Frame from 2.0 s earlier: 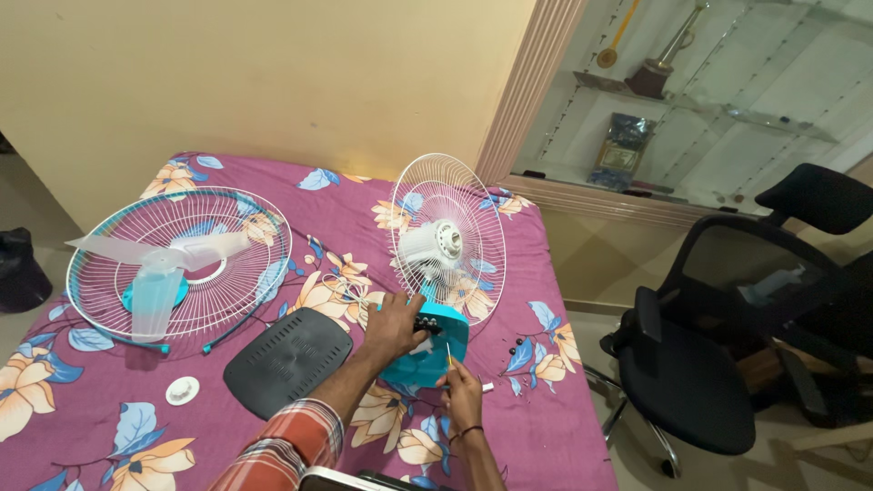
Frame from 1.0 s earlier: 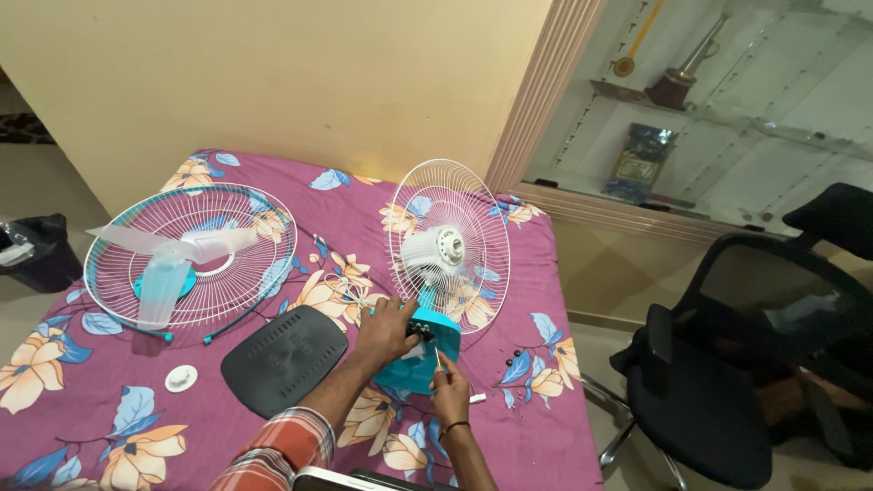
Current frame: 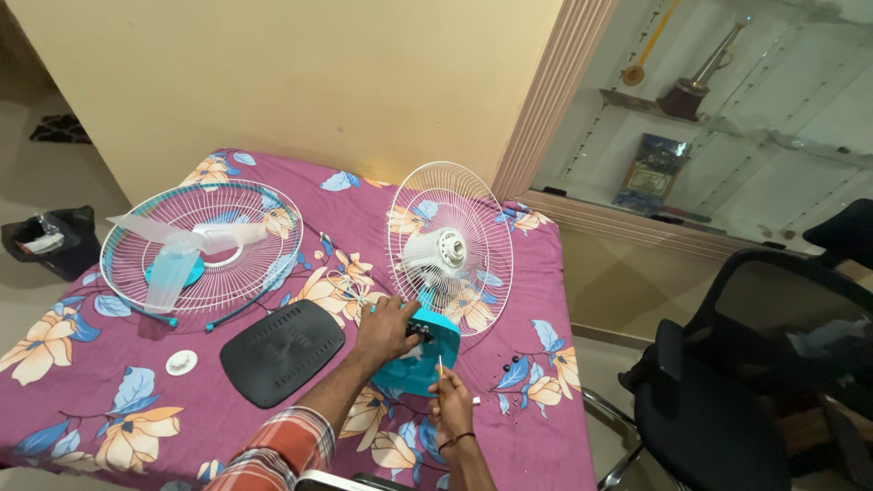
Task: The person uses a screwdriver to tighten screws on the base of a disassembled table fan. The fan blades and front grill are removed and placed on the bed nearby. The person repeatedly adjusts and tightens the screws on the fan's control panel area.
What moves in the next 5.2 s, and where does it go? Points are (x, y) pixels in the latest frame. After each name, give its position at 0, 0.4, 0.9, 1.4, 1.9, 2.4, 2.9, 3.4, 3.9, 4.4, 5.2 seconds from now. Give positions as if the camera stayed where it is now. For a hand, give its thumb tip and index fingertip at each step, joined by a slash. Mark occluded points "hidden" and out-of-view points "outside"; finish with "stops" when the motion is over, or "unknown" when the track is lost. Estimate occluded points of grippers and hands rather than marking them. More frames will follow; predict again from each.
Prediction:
right hand: (442, 377)/(436, 367) (432, 369)/(432, 352) (434, 375)/(436, 355) (435, 372)/(437, 355) (435, 371)/(435, 354) (435, 371)/(434, 353) (430, 363)/(425, 358) (439, 386)/(443, 360) (441, 369)/(431, 356) (441, 367)/(436, 351) (435, 374)/(439, 362)

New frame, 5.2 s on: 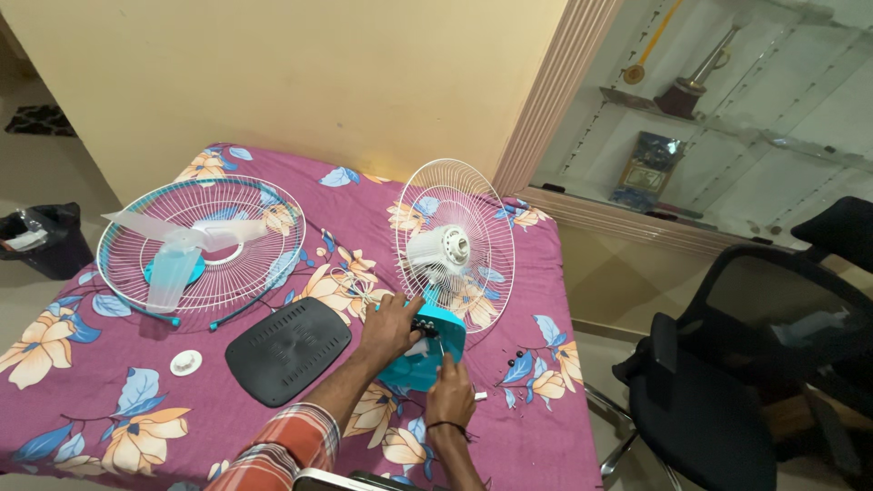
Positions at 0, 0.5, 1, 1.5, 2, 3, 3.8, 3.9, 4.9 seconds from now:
yellow-handled screwdriver: (443, 353) (449, 372) (441, 370) (443, 359) (462, 362) (491, 420) (496, 433) stops
left hand: (421, 336)/(422, 299) (418, 338)/(420, 303) (419, 337)/(421, 302) (418, 339)/(421, 301) (422, 336)/(411, 301) (409, 375)/(402, 368) (402, 306)/(396, 283) (401, 307)/(396, 284) (409, 337)/(411, 305)
right hand: (442, 372)/(445, 360) (442, 375)/(451, 360) (438, 369)/(435, 357) (438, 364)/(445, 347) (467, 380)/(468, 359) (493, 430)/(497, 427) (449, 346)/(435, 348) (445, 344)/(435, 347) (430, 343)/(438, 344)

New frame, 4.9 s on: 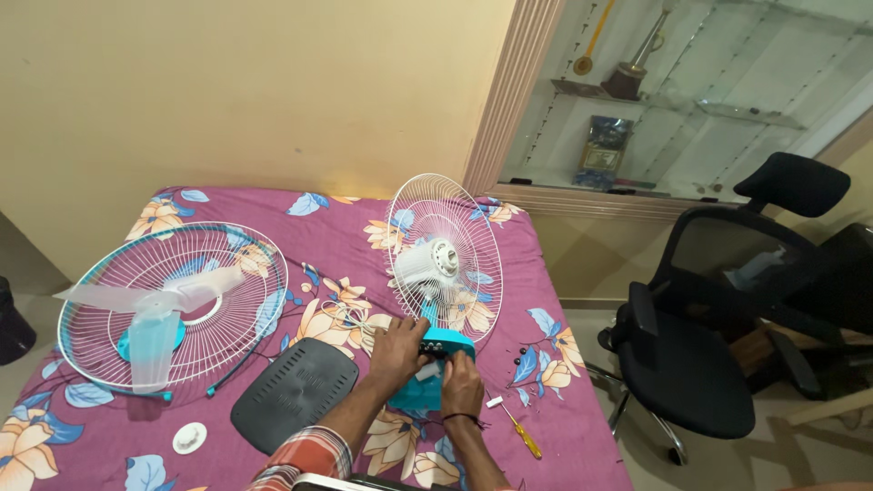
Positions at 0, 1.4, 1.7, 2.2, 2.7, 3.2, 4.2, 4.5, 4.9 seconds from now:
left hand: (428, 360)/(425, 328) (436, 361)/(430, 324) (436, 360)/(431, 324) (431, 361)/(429, 329) (434, 361)/(430, 329) (432, 359)/(429, 327) (435, 362)/(429, 327) (434, 361)/(422, 316) (498, 396)/(504, 375)
right hand: (448, 361)/(456, 360) (454, 363)/(460, 359) (455, 360)/(444, 366) (441, 359)/(438, 358) (447, 364)/(455, 366) (447, 357)/(435, 364) (457, 384)/(466, 387) (514, 368)/(514, 366) (570, 393)/(570, 387)

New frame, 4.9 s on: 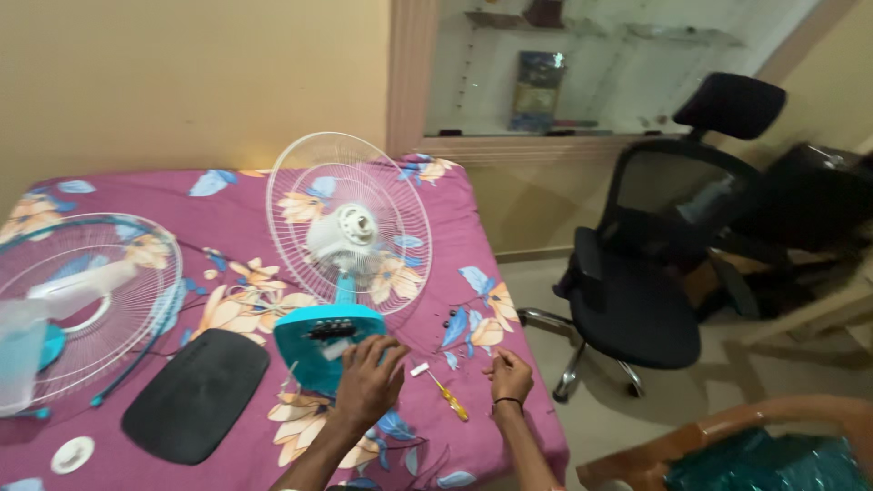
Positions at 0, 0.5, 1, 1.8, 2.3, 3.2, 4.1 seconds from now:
yellow-handled screwdriver: (447, 396) (447, 396) (447, 396) (447, 394) (446, 380) (381, 359) (315, 364)
left hand: (402, 370)/(406, 349) (437, 393)/(434, 373) (424, 384)/(424, 367) (412, 373)/(409, 356) (312, 359)/(309, 347) (336, 322)/(338, 297) (314, 334)/(337, 301)
right hand: (496, 354)/(497, 348) (479, 378)/(480, 377) (477, 362)/(476, 360) (459, 388)/(461, 387) (448, 381)/(452, 373) (383, 368)/(386, 360) (328, 368)/(321, 368)

